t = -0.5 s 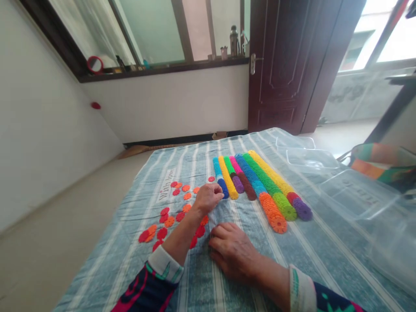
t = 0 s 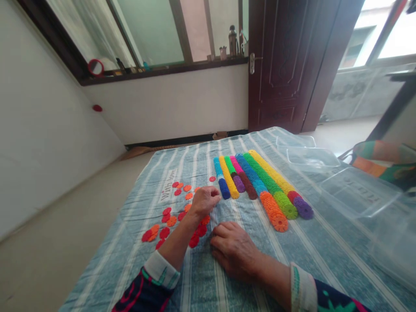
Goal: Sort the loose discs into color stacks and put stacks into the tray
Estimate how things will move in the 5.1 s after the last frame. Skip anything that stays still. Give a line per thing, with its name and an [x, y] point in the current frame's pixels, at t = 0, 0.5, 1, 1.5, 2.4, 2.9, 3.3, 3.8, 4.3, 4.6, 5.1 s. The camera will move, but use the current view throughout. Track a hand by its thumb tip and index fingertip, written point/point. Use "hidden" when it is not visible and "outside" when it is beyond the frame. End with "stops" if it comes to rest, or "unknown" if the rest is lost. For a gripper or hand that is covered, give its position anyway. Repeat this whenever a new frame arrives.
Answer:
red disc: [147, 236] [147, 236] hidden hidden hidden [145, 244] [144, 244] [134, 255] [144, 247] [162, 240] [192, 230]
left hand: [220, 197]/[220, 200] [213, 201]/[214, 206] [173, 223]/[173, 231] [165, 225]/[168, 230] [153, 228]/[157, 230] [146, 232]/[150, 235] [151, 246]/[150, 244] [145, 248]/[140, 248] [150, 238]/[145, 244] [164, 237]/[165, 238] [193, 228]/[192, 232]

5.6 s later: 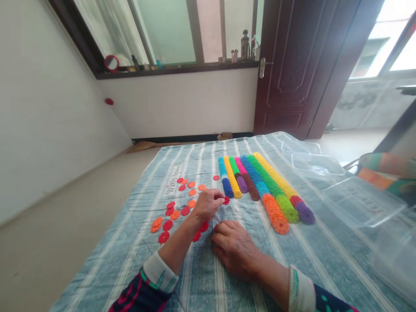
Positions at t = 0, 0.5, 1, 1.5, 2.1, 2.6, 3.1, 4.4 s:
red disc: [226, 200] [226, 202] [226, 203] [226, 204] [226, 206] [228, 212] stops
left hand: [224, 201]/[225, 204] [225, 201]/[226, 204] [225, 203]/[226, 206] [224, 204]/[225, 207] [224, 204]/[226, 207] [207, 195]/[210, 197] [168, 199]/[170, 201] [170, 206]/[170, 208]

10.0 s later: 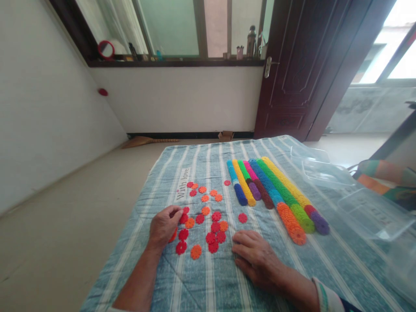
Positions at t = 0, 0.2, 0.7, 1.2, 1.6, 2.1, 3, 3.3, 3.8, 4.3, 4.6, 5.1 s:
red disc: [242, 218] [242, 218] [242, 218] [242, 218] [242, 218] [242, 218] [243, 219] [243, 220] [239, 230] [231, 240] [229, 246] [227, 253]
right hand: [237, 258]/[235, 261] [237, 258]/[234, 260] [237, 257]/[234, 260] [238, 258]/[233, 260] [237, 257]/[233, 260] [247, 239]/[239, 237] [246, 234]/[242, 220] [245, 234]/[241, 222] [243, 239]/[236, 234] [236, 248]/[229, 248] [234, 251]/[228, 255] [233, 257]/[225, 260]

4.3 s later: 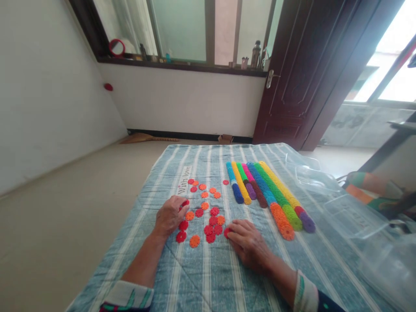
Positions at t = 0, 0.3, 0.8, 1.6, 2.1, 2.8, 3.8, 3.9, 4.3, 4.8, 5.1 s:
red disc: [228, 232] [225, 237] [223, 243] [223, 247] [224, 246] [224, 246] [222, 243] stops
right hand: [231, 239]/[225, 239] [230, 242]/[223, 246] [228, 246]/[221, 249] [228, 247]/[221, 252] [227, 246]/[225, 245] [225, 246]/[224, 248] [223, 244]/[222, 243] [223, 243]/[222, 242] [227, 234]/[222, 234] [223, 222]/[221, 223] [224, 221]/[222, 224]

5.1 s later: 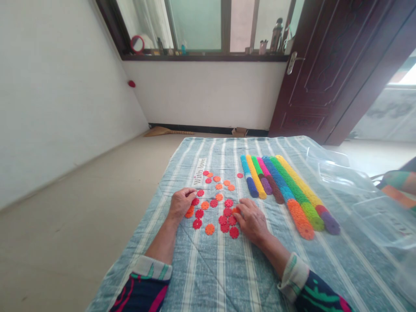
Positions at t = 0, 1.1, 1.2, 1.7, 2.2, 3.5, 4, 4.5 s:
orange disc: [236, 210] [252, 198] [261, 192] [268, 189] [269, 190] hidden hidden hidden
orange disc: [231, 187] [231, 187] [231, 187] [231, 187] [231, 187] [242, 188] [269, 190] [268, 191]
right hand: [237, 212]/[235, 214] [256, 197]/[252, 200] [263, 192]/[259, 194] [270, 186]/[266, 189] [276, 183]/[271, 184] [245, 186]/[244, 191] [273, 187]/[270, 193] [270, 187]/[267, 189]

